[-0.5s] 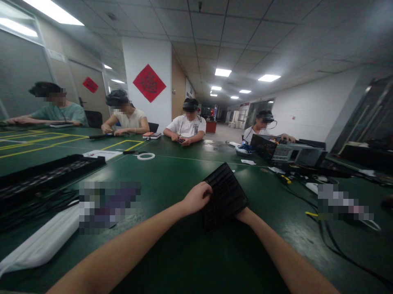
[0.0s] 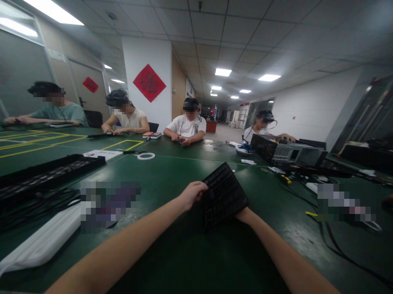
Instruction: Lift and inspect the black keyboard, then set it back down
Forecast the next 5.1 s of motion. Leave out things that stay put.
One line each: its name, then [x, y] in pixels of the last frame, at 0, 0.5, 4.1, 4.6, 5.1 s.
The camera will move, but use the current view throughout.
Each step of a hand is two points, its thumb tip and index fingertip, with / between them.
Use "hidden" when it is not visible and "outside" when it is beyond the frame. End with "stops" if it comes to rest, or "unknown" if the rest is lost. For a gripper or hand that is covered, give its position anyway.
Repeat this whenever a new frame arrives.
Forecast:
black keyboard: [223, 196] [225, 198] [124, 169] [132, 163] [141, 158]
left hand: [208, 188]/[206, 188] [214, 201]/[211, 193] [127, 170]/[120, 173] unknown
right hand: [222, 194]/[215, 192] [222, 201]/[217, 195] [274, 194]/[284, 188] [275, 195]/[281, 192] [274, 195]/[281, 190]

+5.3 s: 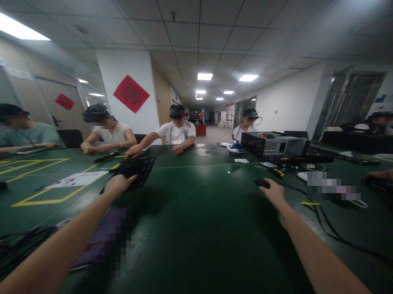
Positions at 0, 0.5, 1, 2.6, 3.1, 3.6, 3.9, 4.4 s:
black keyboard: [132, 173] [211, 194] [218, 203] [220, 206] stops
small black mouse: [263, 184] [226, 201] hidden hidden hidden hidden hidden hidden
left hand: [139, 178]/[128, 186] [211, 198]/[208, 194] [214, 214]/[209, 200] [206, 203]/[205, 208] [206, 208]/[208, 212] [206, 206]/[206, 207] stops
right hand: [260, 187]/[263, 179] [220, 208]/[215, 194] [218, 209]/[213, 199] [220, 211]/[214, 207] [220, 212]/[214, 206] [219, 211]/[213, 205] [219, 209]/[212, 203] [219, 210]/[213, 207]

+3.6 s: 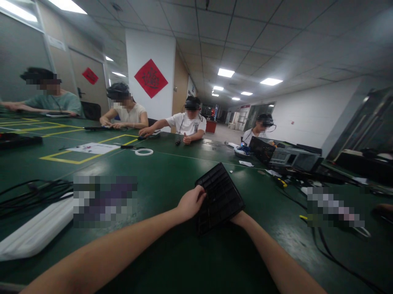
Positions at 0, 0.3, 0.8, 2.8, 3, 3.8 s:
black keyboard: [219, 197] [218, 198] [219, 197] [144, 157] [120, 165] hidden
left hand: [204, 195]/[205, 196] [205, 195]/[205, 196] [202, 195]/[204, 193] [156, 159]/[146, 160] [129, 164]/[118, 166] unknown
right hand: [216, 203]/[211, 196] [217, 201]/[211, 194] [217, 201]/[211, 197] [251, 195]/[253, 189] stops

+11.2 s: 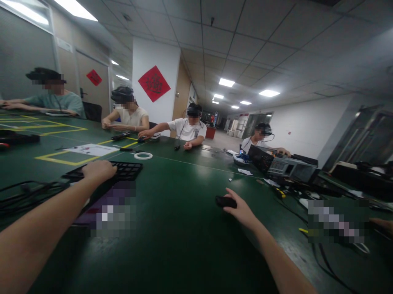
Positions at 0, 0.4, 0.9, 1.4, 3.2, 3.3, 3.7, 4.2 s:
black keyboard: [106, 171] [106, 171] [105, 170] [160, 155] [214, 203] stops
small black mouse: [225, 202] [259, 203] [259, 203] [258, 203] hidden hidden hidden hidden
left hand: [117, 166]/[106, 167] [112, 168]/[99, 169] [118, 172]/[103, 169] [160, 158]/[150, 164] [210, 209]/[210, 201] [210, 208]/[209, 201] [211, 211]/[210, 203] [209, 210]/[208, 199]
right hand: [226, 208]/[226, 189] [258, 205]/[264, 198] [258, 203]/[265, 200] [257, 205]/[261, 200] unknown

